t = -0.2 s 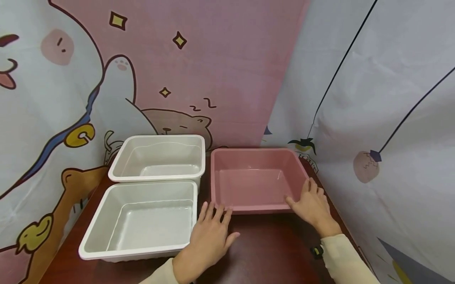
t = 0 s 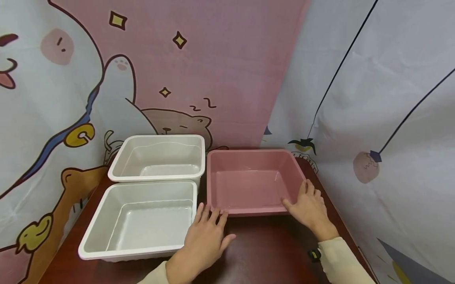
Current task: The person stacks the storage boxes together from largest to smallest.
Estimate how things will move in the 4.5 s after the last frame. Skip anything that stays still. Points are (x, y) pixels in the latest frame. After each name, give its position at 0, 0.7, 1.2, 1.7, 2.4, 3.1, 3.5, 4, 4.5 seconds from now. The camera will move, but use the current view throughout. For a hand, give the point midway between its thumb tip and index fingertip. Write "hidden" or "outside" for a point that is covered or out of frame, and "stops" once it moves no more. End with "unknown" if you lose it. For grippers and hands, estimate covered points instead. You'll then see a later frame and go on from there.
pink plastic box: (255, 182) (243, 185) (230, 186) (221, 186) (224, 188) stops
left hand: (236, 223) (221, 228) (205, 229) (194, 228) (196, 232) (200, 217) (192, 195) (174, 176) (152, 162)
right hand: (298, 190) (288, 193) (275, 194) (266, 195) (270, 197) (268, 193) (260, 186) (242, 176) (220, 165)

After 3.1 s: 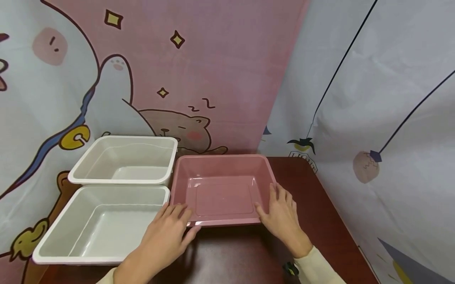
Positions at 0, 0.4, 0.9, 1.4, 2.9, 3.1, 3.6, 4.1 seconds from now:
left hand: (201, 220) (192, 198) (173, 178) (151, 164) (100, 160) (98, 161) (92, 165) (89, 166)
right hand: (269, 194) (261, 187) (242, 178) (220, 167) (171, 159) (169, 158) (174, 161) (175, 161)

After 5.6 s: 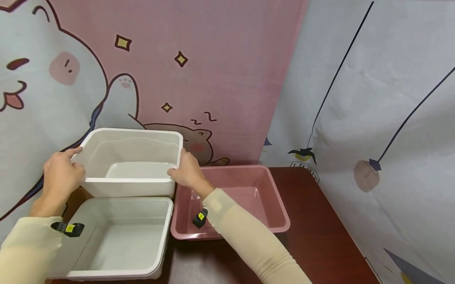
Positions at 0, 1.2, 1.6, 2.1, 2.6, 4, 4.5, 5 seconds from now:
white plastic box: (129, 160) (157, 156) (181, 157) (203, 159) (218, 165) (226, 183) (228, 186) (228, 189)
left hand: (78, 156) (106, 150) (132, 152) (156, 151) (173, 157) (188, 177) (189, 180) (190, 183)
right hand: (178, 161) (213, 148) (235, 151) (257, 154) (271, 159) (274, 176) (275, 178) (274, 180)

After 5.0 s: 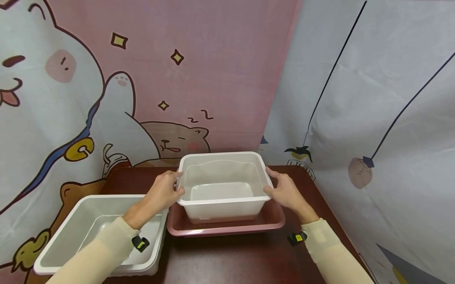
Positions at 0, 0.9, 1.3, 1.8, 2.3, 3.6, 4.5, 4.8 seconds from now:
left hand: (186, 180) (188, 182) (189, 182) (190, 182) (183, 179) (130, 186) (93, 197) (84, 205)
right hand: (270, 178) (270, 180) (270, 180) (271, 179) (268, 176) (212, 204) (176, 223) (172, 223)

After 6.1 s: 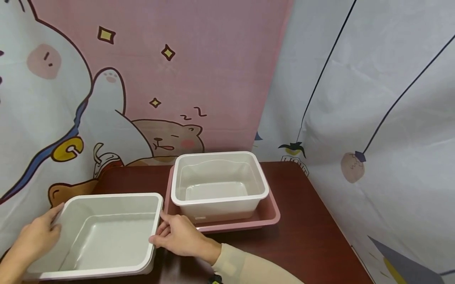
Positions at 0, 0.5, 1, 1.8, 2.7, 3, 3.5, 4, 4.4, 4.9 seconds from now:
white plastic box: (98, 234) (96, 223) (96, 204) (111, 168) (152, 150) (169, 150) (193, 149) (205, 153) (213, 155) (217, 162)
left hand: (61, 216) (50, 203) (41, 185) (46, 155) (96, 139) (119, 141) (145, 143) (160, 145) (169, 146) (176, 152)
right hand: (159, 225) (156, 212) (156, 193) (172, 157) (210, 139) (229, 139) (248, 140) (259, 143) (265, 147) (267, 153)

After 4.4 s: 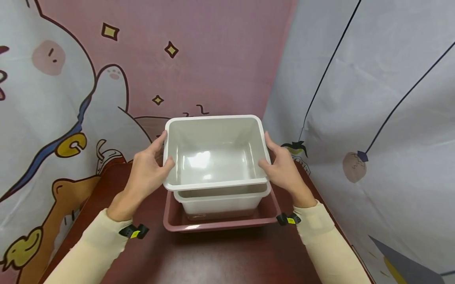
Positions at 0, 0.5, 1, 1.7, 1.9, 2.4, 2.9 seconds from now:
white plastic box: (215, 153) (219, 159) (220, 163) (220, 165) (221, 166) (221, 170) (220, 173)
left hand: (172, 144) (178, 150) (180, 153) (183, 156) (184, 158) (187, 162) (186, 164)
right hand: (268, 145) (269, 152) (268, 155) (264, 158) (264, 159) (263, 163) (259, 165)

